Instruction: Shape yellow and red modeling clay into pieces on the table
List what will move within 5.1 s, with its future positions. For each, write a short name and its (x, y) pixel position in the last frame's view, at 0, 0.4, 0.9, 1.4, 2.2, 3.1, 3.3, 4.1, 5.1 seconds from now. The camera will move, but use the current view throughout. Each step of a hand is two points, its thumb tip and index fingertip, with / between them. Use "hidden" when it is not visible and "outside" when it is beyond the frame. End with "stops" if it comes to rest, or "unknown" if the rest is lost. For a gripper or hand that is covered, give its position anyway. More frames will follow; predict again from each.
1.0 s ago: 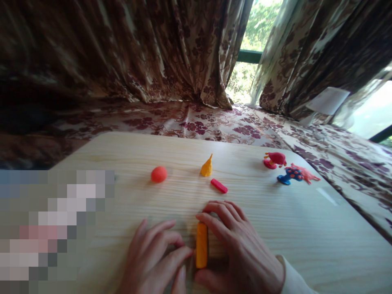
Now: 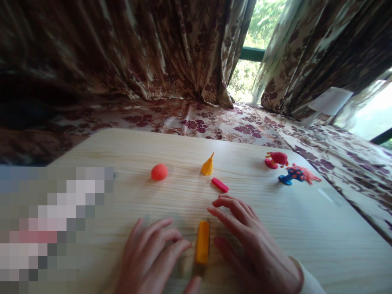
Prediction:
yellow clay bar: (203, 243) (197, 241) (196, 242) (196, 243) (195, 243) (197, 243) (197, 247) stops
left hand: (185, 267)/(191, 246) (180, 251)/(189, 229) (184, 249)/(191, 235) (178, 252)/(184, 240) (176, 254)/(182, 239) unknown
right hand: (218, 240)/(205, 215) (214, 240)/(205, 236) (210, 240)/(200, 234) (213, 245)/(198, 241) (187, 286)/(185, 250) (217, 243)/(209, 235) (216, 243)/(209, 243) (209, 244)/(205, 247) (209, 250)/(200, 246)

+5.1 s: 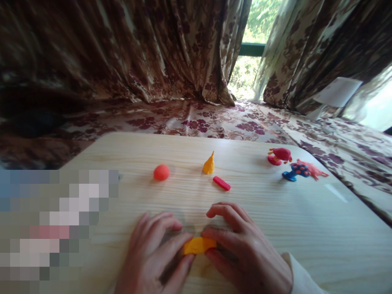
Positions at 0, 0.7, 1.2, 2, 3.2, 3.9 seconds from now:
left hand: (182, 251)/(188, 236) (185, 251)/(192, 233) (190, 251)/(198, 234) (186, 269)/(202, 248) (182, 254)/(189, 237) (176, 255)/(183, 234)
right hand: (212, 247)/(203, 244) (213, 250)/(201, 241) (215, 246)/(206, 244) (212, 247)/(205, 243) (221, 247)/(200, 244) (232, 236)/(214, 233)

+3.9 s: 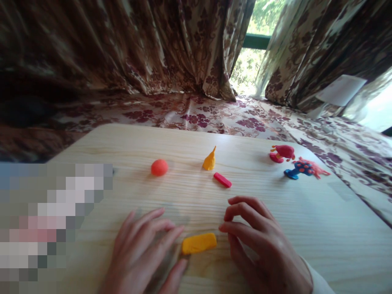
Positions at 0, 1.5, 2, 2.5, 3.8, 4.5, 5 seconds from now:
yellow clay bar: (199, 243) (207, 252) (207, 251) (210, 253) (204, 254) (204, 250) (205, 254)
right hand: (234, 235)/(215, 232) (193, 289)/(203, 231) (195, 278)/(203, 230) (237, 245)/(212, 228) (221, 258)/(212, 252) (218, 253)/(208, 251) (222, 256)/(208, 251)

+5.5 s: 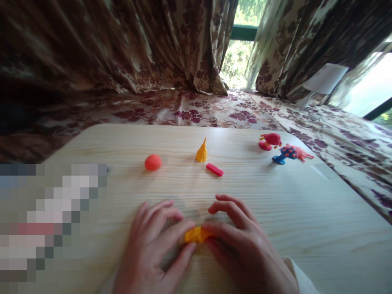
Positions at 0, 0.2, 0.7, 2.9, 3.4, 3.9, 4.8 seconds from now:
right hand: (213, 235)/(199, 230) (212, 234)/(200, 231) (214, 234)/(202, 229) (192, 250)/(188, 228) (211, 250)/(208, 236) (217, 241)/(211, 236) (212, 237)/(202, 236)

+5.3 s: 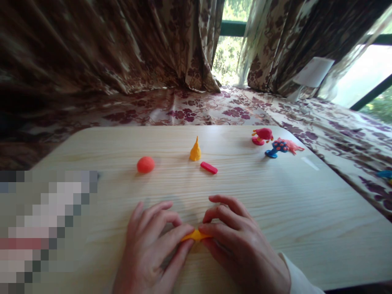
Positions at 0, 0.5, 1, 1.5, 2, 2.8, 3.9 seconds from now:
left hand: (182, 238)/(192, 229) (183, 236)/(190, 219) (180, 237)/(187, 223) (181, 238)/(188, 226) (185, 240)/(190, 222) (181, 240)/(188, 225) (194, 234)/(202, 223)
right hand: (207, 235)/(192, 236) (210, 235)/(195, 227) (207, 236)/(192, 226) (205, 235)/(197, 230) (211, 234)/(204, 228) (213, 233)/(205, 229) (222, 222)/(209, 220)

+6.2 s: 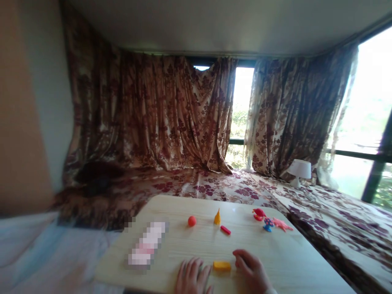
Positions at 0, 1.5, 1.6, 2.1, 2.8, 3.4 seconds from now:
yellow clay bar: (222, 266) (218, 267) (219, 268) (218, 269) (217, 271) (218, 275)
right hand: (234, 254)/(232, 257) (226, 274)/(221, 261) (226, 276)/(220, 263) (224, 272)/(217, 259) (223, 278)/(216, 264) (225, 280)/(225, 274)

